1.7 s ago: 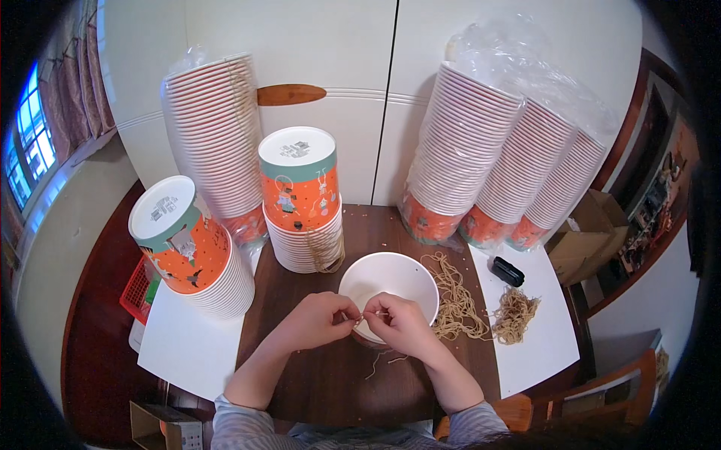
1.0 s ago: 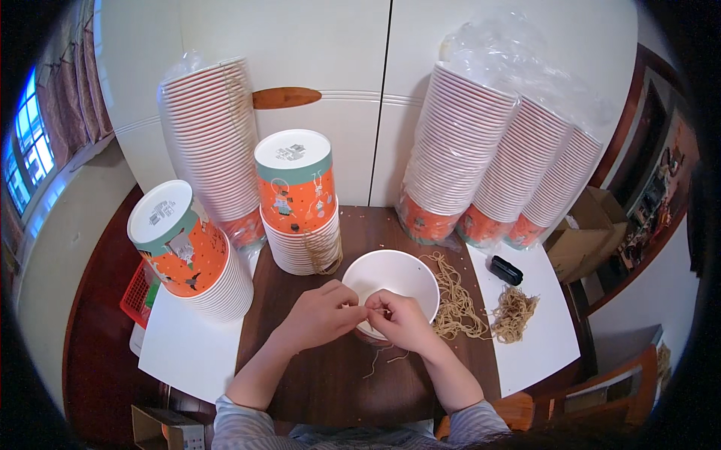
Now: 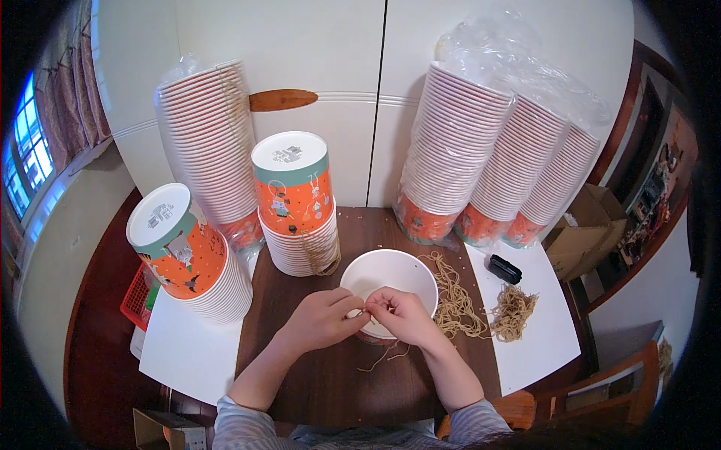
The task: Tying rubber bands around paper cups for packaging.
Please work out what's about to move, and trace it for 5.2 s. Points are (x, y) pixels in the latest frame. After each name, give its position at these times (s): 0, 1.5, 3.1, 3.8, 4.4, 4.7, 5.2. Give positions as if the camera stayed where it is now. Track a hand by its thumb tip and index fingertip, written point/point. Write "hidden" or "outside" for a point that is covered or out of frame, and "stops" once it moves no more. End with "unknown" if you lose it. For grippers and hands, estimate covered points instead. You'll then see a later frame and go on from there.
left hand: (357, 323)/(362, 316) (353, 314)/(353, 308) (354, 313)/(352, 301) (352, 317)/(356, 311) (356, 313)/(354, 306) (359, 310)/(355, 305) (357, 307)/(353, 303)

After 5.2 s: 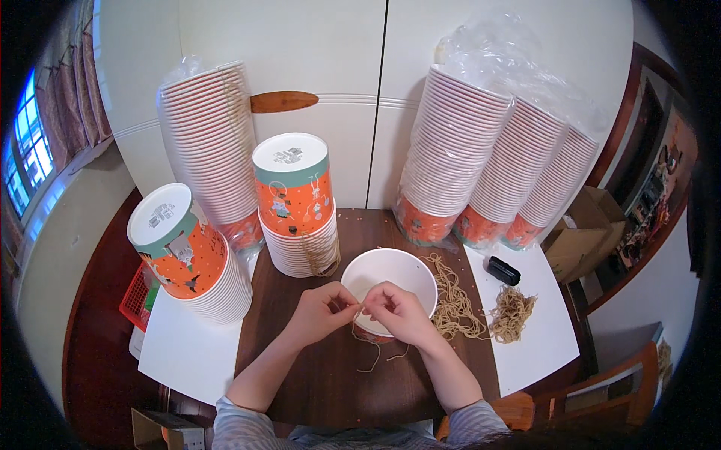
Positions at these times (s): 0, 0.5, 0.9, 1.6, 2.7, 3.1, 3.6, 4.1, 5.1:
left hand: (357, 307)/(353, 304) (356, 313)/(356, 307) (355, 309)/(354, 308) (340, 294)/(340, 295) (358, 327)/(358, 319) (340, 300)/(346, 301) (355, 315)/(359, 308) (358, 322)/(361, 312) (363, 314)/(362, 305)
right hand: (365, 307)/(366, 305) (372, 297)/(370, 296) (370, 300)/(369, 301) (368, 317)/(370, 303) (370, 310)/(368, 298) (381, 303)/(377, 295) (379, 303)/(373, 304) (364, 323)/(359, 305) (368, 310)/(366, 300)

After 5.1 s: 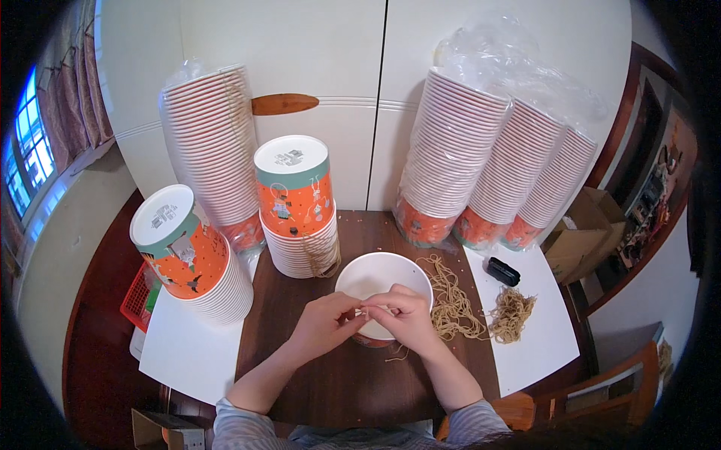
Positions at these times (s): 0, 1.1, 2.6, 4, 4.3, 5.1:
left hand: (363, 314)/(362, 306) (349, 308)/(348, 305) (347, 314)/(348, 306) (346, 311)/(348, 308) (345, 310)/(347, 310) (345, 305)/(348, 307)
right hand: (367, 310)/(366, 301) (359, 314)/(358, 310) (362, 311)/(363, 307) (354, 321)/(354, 309) (354, 320)/(354, 309) (354, 314)/(358, 309)

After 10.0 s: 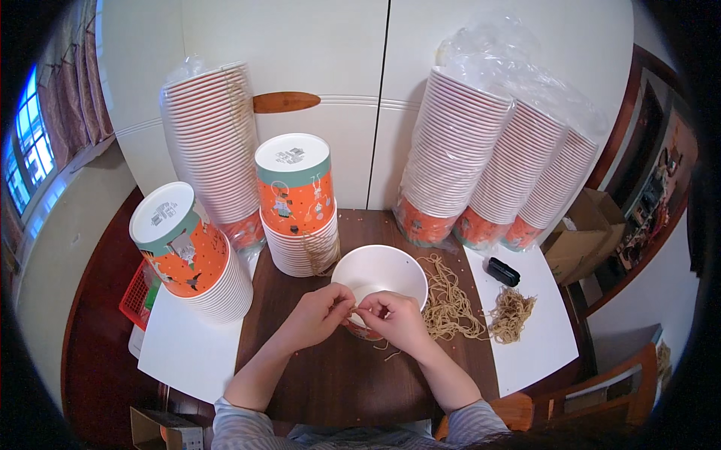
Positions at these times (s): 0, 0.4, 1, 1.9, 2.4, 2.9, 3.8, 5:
piece of tan twine: (354, 309) (354, 307) (354, 307) (357, 305) (361, 308) (364, 308) (375, 300) (355, 304)
left hand: (350, 303)/(350, 302) (345, 297)/(346, 299) (344, 294)/(346, 295) (343, 300)/(345, 302) (343, 294)/(346, 295) (362, 315)/(361, 306) (348, 299)/(356, 299) (347, 298)/(350, 298)
right hand: (360, 310)/(364, 307) (361, 311)/(363, 303) (360, 311)/(363, 301) (365, 308)/(366, 294) (365, 313)/(366, 295) (366, 310)/(373, 292) (383, 291)/(381, 290) (363, 308)/(358, 300)

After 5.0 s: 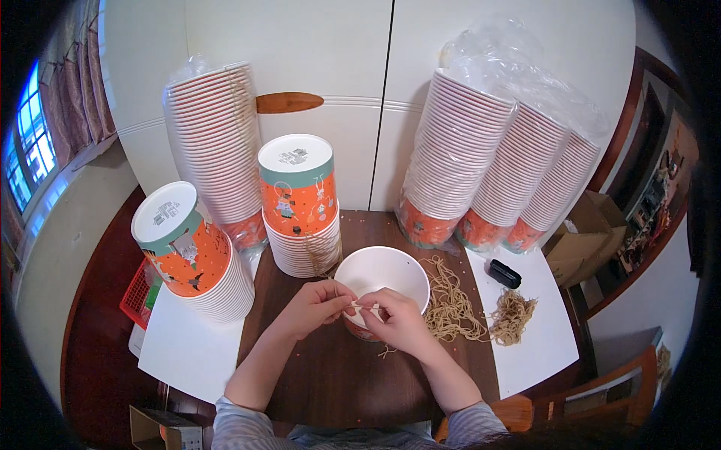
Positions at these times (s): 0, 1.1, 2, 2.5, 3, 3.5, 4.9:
right hand: (366, 310)/(361, 301) (365, 308)/(365, 303) (371, 309)/(368, 301) (365, 319)/(362, 314) (364, 311)/(366, 304) (363, 314)/(367, 306) (366, 318)/(371, 313)

